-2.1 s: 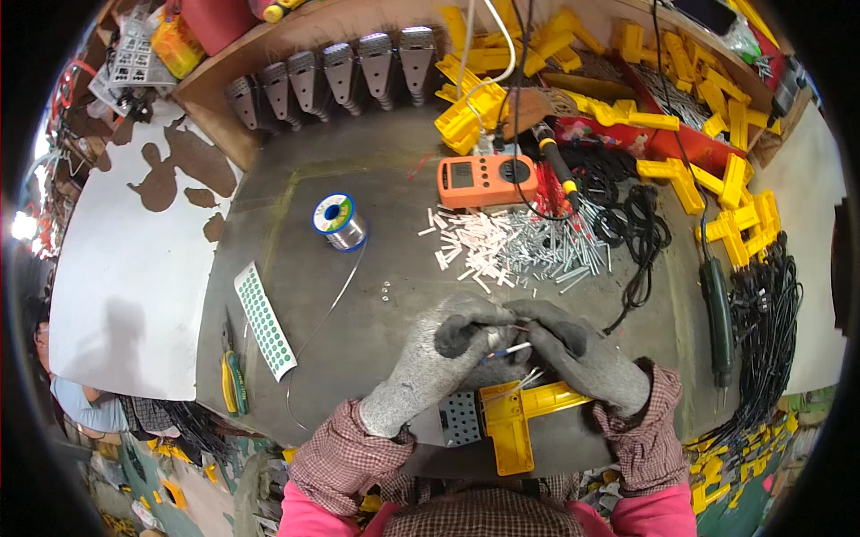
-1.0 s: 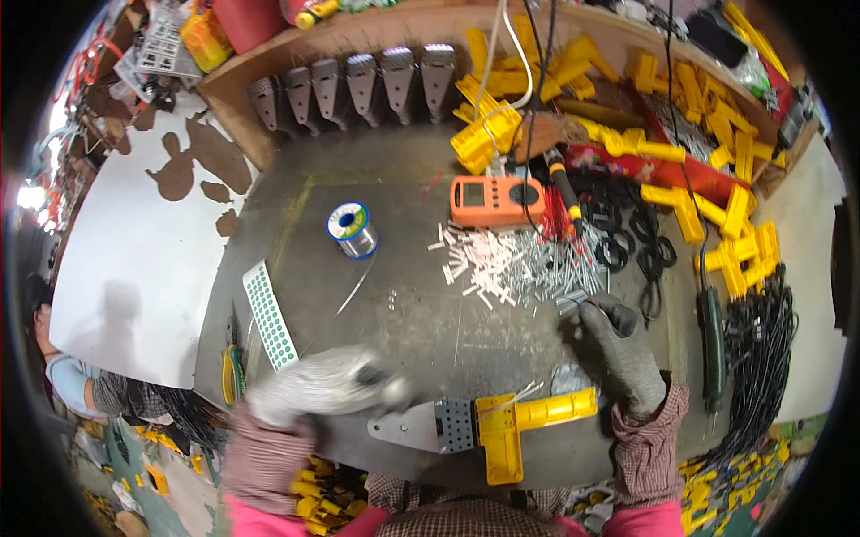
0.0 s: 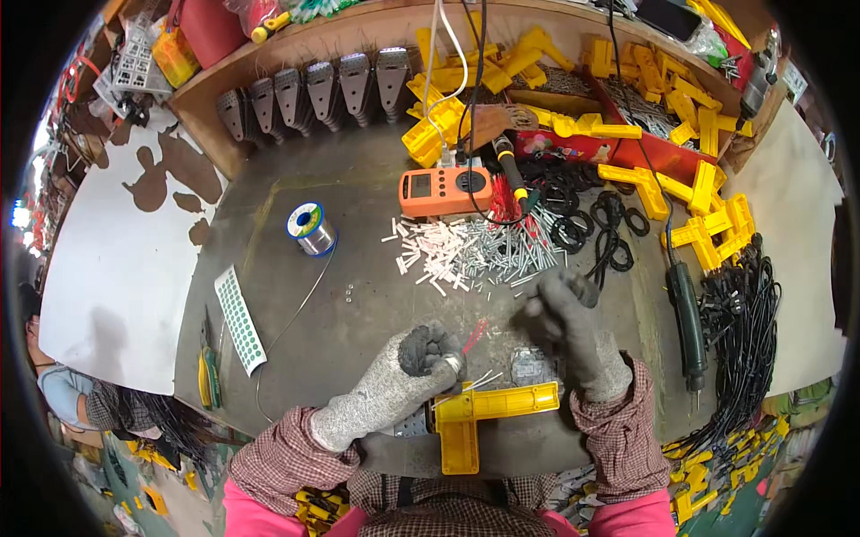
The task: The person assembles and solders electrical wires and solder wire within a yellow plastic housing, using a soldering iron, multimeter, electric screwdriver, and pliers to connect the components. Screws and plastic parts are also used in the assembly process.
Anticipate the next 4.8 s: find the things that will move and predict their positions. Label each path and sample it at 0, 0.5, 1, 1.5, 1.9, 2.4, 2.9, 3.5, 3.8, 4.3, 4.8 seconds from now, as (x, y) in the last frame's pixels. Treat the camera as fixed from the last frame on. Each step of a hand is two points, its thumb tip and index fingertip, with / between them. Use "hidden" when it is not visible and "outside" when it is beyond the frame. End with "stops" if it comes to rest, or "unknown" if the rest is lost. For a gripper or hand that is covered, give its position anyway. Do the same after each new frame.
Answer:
black power cord: (607, 252) (594, 271) (583, 275) (582, 271) (585, 267) (596, 268) stops
red indicator light wire: (473, 337) (480, 348) (473, 339) (482, 351) (491, 345) hidden hidden hidden hidden hidden hidden
left hand: (455, 360)/(455, 359) (470, 332)/(474, 325) (454, 350)/(456, 330) (460, 359)/(462, 333) (482, 359)/(493, 355) (368, 180)/(362, 173) (510, 262)/(540, 239) (514, 255)/(545, 242) (504, 245)/(542, 239) (507, 248)/(533, 243) (506, 241)/(539, 228)
right hand: (541, 291)/(533, 299) (497, 331)/(496, 333) (496, 349)/(496, 349) (497, 336)/(498, 337) (497, 336)/(496, 334) (472, 350)/(467, 367) (469, 353)/(463, 361) (468, 349)/(453, 348) (465, 352)/(453, 355) (477, 332)/(465, 360) (485, 324)/(468, 344)

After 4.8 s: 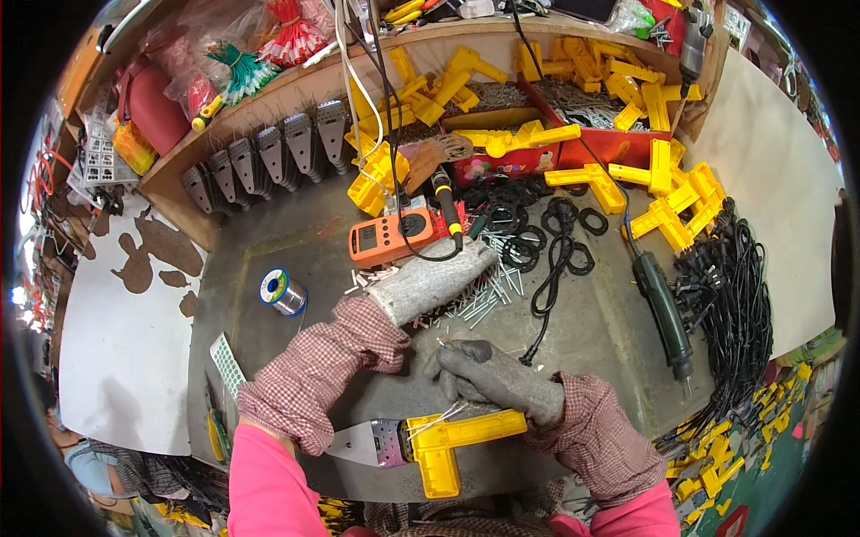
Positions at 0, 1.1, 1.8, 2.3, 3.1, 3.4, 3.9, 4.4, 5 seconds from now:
black power cord: (551, 279) (535, 293) (523, 302) (532, 299) (529, 303) (521, 307) stops
yellow housing with metal heating plate: (429, 438) (429, 438) (429, 438) (446, 432) (446, 439) stops
left hand: (459, 270)/(489, 251) (413, 434)/(443, 413) (434, 450)/(433, 430) (447, 460)/(438, 440) (442, 417)/(436, 397) (448, 419)/(445, 389) (440, 406)/(424, 360) (447, 402)/(444, 390) (453, 421)/(450, 403)
right hand: (441, 356)/(432, 377) (445, 364)/(440, 367) (459, 413)/(448, 385) (452, 390)/(464, 389) (457, 378)/(467, 395) (454, 390)/(462, 399) (454, 379)/(448, 377) (457, 394)/(458, 384) (462, 391)/(463, 390)

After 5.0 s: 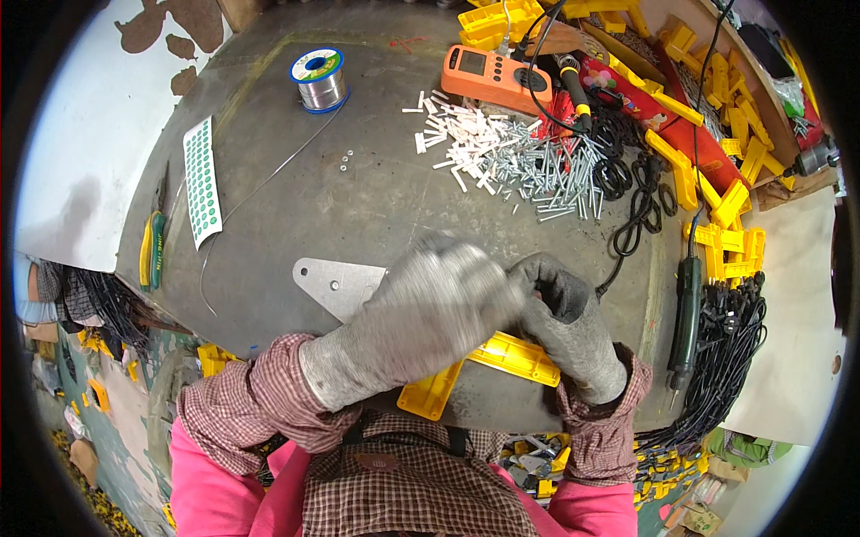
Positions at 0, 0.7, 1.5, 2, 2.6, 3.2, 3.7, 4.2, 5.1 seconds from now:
yellow housing with metal heating plate: (457, 360) (457, 360) (457, 360) (457, 360) (457, 360) (457, 360) (488, 350) (465, 365) (465, 365)
red indicator light wire: hidden hidden hidden hidden (465, 281) (485, 298) (472, 277) stops
left hand: (490, 325)/(502, 300) (484, 333)/(491, 303) (483, 332)/(520, 283) (480, 328)/(513, 288) (448, 271)/(451, 219) (441, 375)/(474, 357) (461, 366)/(484, 339) (485, 344)/(484, 327) (489, 335)/(488, 309)
right hand: (512, 291)/(509, 290) (507, 324)/(506, 312) (495, 327)/(498, 309) (497, 327)/(505, 304) (505, 283)/(508, 287) (495, 300)/(496, 307) (528, 310)/(523, 299) (522, 340)/(521, 320) (511, 328)/(508, 314)

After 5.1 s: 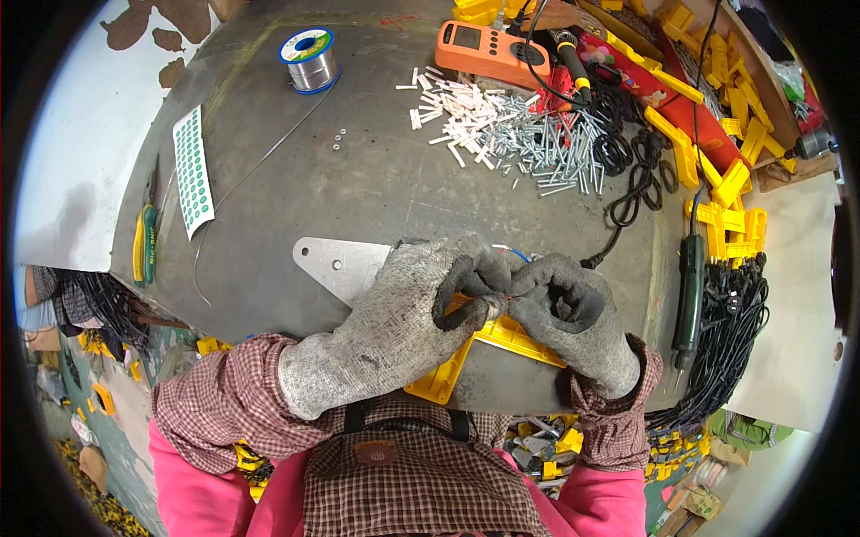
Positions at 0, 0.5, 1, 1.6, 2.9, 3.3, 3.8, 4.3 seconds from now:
black power cord: (628, 203) (628, 201) (619, 199) (618, 198) (629, 202) (624, 200) (596, 259) (596, 259)
yellow and black soldering iron: (572, 63) (572, 63) (572, 63) (572, 63) (572, 63) (572, 63) (577, 68) (624, 188)
strand of solder wire: (262, 161) (262, 161) (262, 161) (262, 161) (262, 161) (262, 161) (316, 162) (379, 167)
left hand: (494, 314)/(492, 287) (464, 345)/(493, 326) (477, 311)/(494, 282) (488, 305)/(497, 249) (476, 279)/(493, 236) (471, 327)/(518, 295) (222, 284)/(230, 262) (458, 239)/(478, 234)
right hand: (517, 307)/(513, 292) (508, 307)/(503, 298) (507, 301)/(504, 290) (509, 302)/(515, 281) (510, 301)/(511, 258) (523, 289)/(526, 288) (583, 102)/(584, 63) (655, 152)/(636, 155)

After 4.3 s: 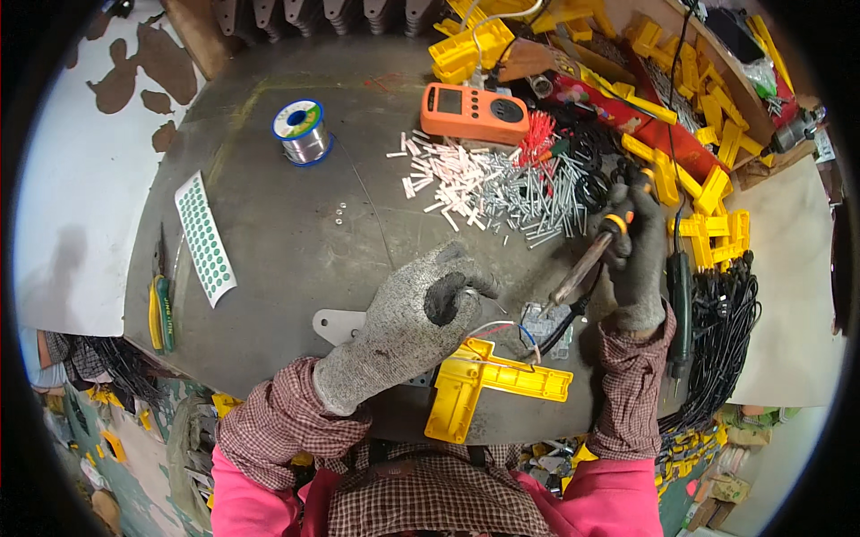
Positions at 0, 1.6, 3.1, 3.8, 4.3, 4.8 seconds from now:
black power cord: (580, 302) (580, 302) (580, 302) (628, 244) (617, 250) (619, 248)
yellow housing with metal heating plate: (466, 368) (466, 368) (466, 368) (490, 368) (484, 372) (477, 365)
red indicator light wire: (494, 330) hidden hidden (508, 343) (490, 343) hidden
yellow and black soldering iron: (607, 234) (602, 253) (585, 121) (554, 113) stops
strand of solder wire: (383, 235) (395, 304) (281, 265) stops
left hand: (463, 301)/(480, 294) (477, 360)/(510, 334) (543, 372)/(546, 319) (477, 360)/(483, 338) (466, 363)/(482, 335) (461, 375)/(476, 350)
right hand: (635, 192)/(617, 197) (629, 197)/(606, 206) (575, 136)/(582, 111) (541, 352)/(533, 345) (531, 351)/(530, 355) (520, 299)/(522, 298)

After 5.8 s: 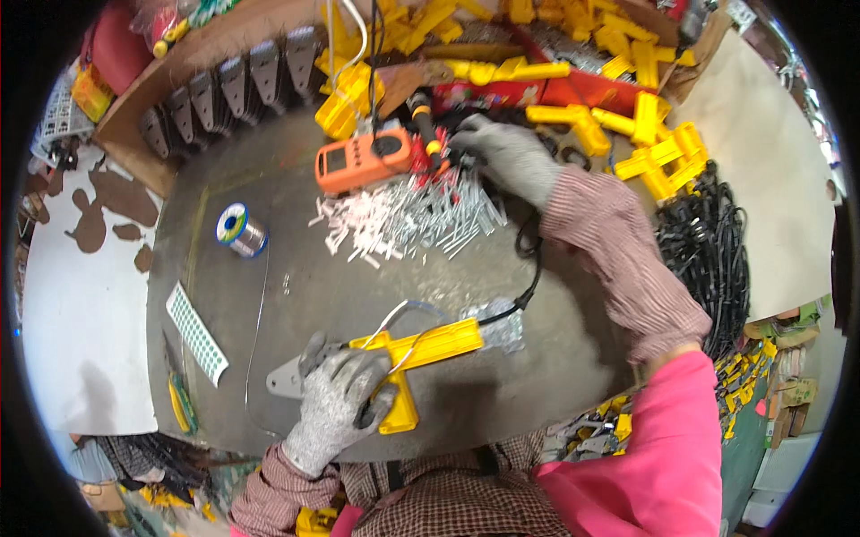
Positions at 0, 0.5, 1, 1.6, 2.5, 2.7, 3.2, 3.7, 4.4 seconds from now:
black power cord: (529, 248) (529, 248) (529, 248) (533, 249) (539, 250) (528, 258) (537, 255) (525, 273) (521, 269)
yellow housing with metal heating plate: (383, 356) (390, 354) (394, 356) (318, 357) (318, 357) (381, 364) stops
green and orange screwdriver: (450, 158) (517, 180) (449, 325) (456, 259) (461, 190) stops
left hand: (385, 392)/(384, 365) (406, 398)/(398, 369) (412, 409)/(409, 379) (434, 338)/(410, 254) (413, 388)/(400, 362) (398, 401)/(390, 381) (402, 405)/(392, 383) (402, 403)/(399, 377) (440, 440)/(408, 400)
right hand: (479, 156)/(459, 146) (545, 181)/(525, 158) (427, 350)/(425, 327) (394, 373)/(390, 339) (508, 349)/(503, 331) (500, 354)/(488, 339) (497, 345)/(485, 327) (428, 367)/(400, 351) (477, 148)/(451, 125)

